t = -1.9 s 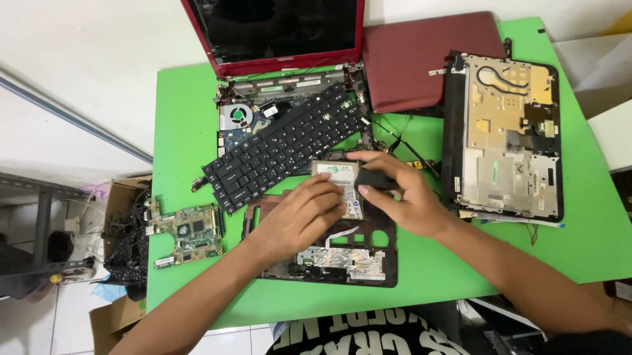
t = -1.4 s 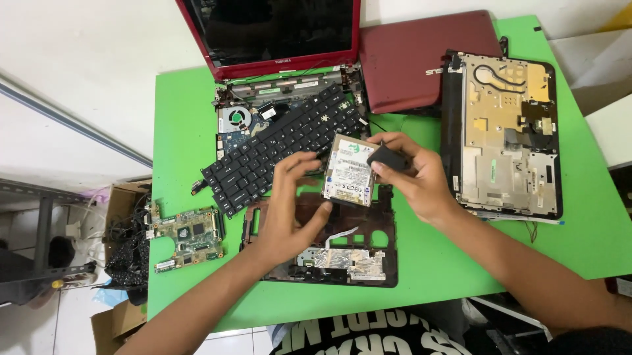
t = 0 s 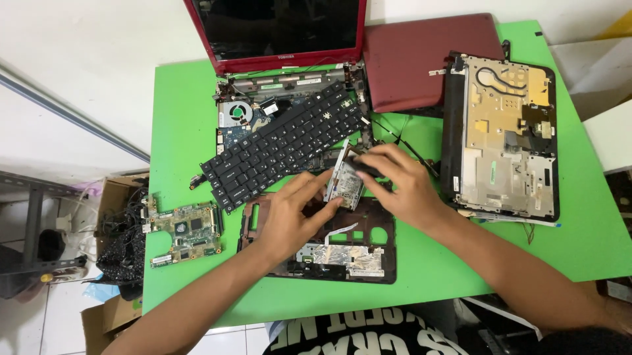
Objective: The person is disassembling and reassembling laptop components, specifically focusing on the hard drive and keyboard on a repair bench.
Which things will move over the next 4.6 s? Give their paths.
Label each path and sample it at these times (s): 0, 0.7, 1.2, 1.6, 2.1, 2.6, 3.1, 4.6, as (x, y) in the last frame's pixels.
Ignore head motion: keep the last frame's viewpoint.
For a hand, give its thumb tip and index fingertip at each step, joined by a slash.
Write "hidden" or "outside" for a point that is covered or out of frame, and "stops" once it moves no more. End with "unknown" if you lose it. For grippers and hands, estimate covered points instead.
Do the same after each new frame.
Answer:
silver laptop hard drive: (345, 177) (345, 173) (347, 172) (346, 170) (351, 171) (341, 180) (347, 188) (347, 194)
small black cleaning brush: (367, 169) (354, 192) (354, 193) (354, 192) (381, 175) (377, 171) (374, 191) (371, 189)
left hand: (340, 201)/(334, 174) (340, 205)/(334, 179) (341, 206)/(334, 176) (339, 204)/(333, 174) (332, 200)/(329, 187) (335, 197)/(331, 184) (336, 201)/(342, 188) (338, 204)/(342, 195)
right hand: (362, 172)/(358, 161) (353, 195)/(342, 185) (353, 197)/(345, 189) (354, 197)/(347, 190) (374, 172)/(371, 162) (374, 173)/(366, 164) (367, 188)/(360, 180) (364, 191)/(361, 179)

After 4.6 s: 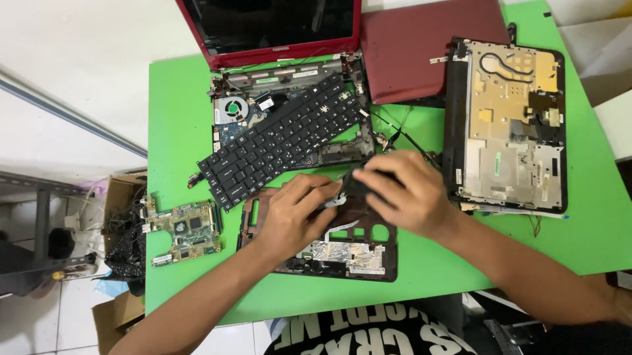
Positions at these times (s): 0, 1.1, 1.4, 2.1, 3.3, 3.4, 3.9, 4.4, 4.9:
silver laptop hard drive: (345, 190) (343, 188) (347, 182) (340, 179) (338, 183) (344, 173) (342, 176) (334, 182) (338, 177)
small black cleaning brush: (369, 185) (364, 179) (384, 167) (386, 165) (371, 168) (353, 196) (358, 189) (373, 166) (384, 152)
left hand: (335, 201)/(339, 192) (333, 200)/(339, 193) (326, 198)/(334, 193) (333, 197)/(342, 184) (334, 198)/(326, 197) (335, 200)/(324, 198) (333, 199)/(324, 198) (327, 194)/(322, 192) (329, 195)/(321, 193)
right hand: (362, 187)/(358, 176) (365, 184)/(360, 173) (382, 168)/(382, 156) (380, 176)/(371, 162) (363, 179)/(349, 163) (347, 207)/(334, 194) (351, 200)/(333, 186) (364, 175)/(354, 159) (375, 159)/(364, 144)

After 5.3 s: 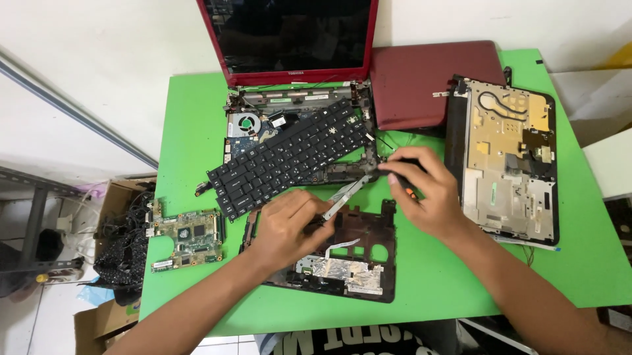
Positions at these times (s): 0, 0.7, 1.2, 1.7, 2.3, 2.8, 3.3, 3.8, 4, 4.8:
silver laptop hard drive: (346, 195) (346, 201) (345, 201) (346, 201) (345, 201) (345, 201) (344, 200) (342, 200) (344, 202) (344, 219)
small black cleaning brush: (400, 173) (389, 178) (391, 181) (387, 186) (385, 186) (389, 180) (389, 182) (370, 209) (381, 193) (370, 205)
left hand: (335, 214)/(327, 212) (340, 220)/(332, 216) (342, 223)/(333, 217) (342, 222)/(334, 218) (342, 220)/(334, 217) (341, 218)/(334, 216) (339, 219)/(332, 214) (340, 220)/(334, 214) (339, 223)/(333, 217) (347, 242)/(337, 251)
right hand: (391, 174)/(382, 166) (379, 180)/(374, 175) (382, 181)/(376, 176) (376, 184)/(373, 182) (375, 185)/(370, 181) (381, 178)/(376, 174) (381, 179)/(375, 175) (361, 215)/(352, 209) (370, 195)/(364, 186) (366, 211)/(361, 202)

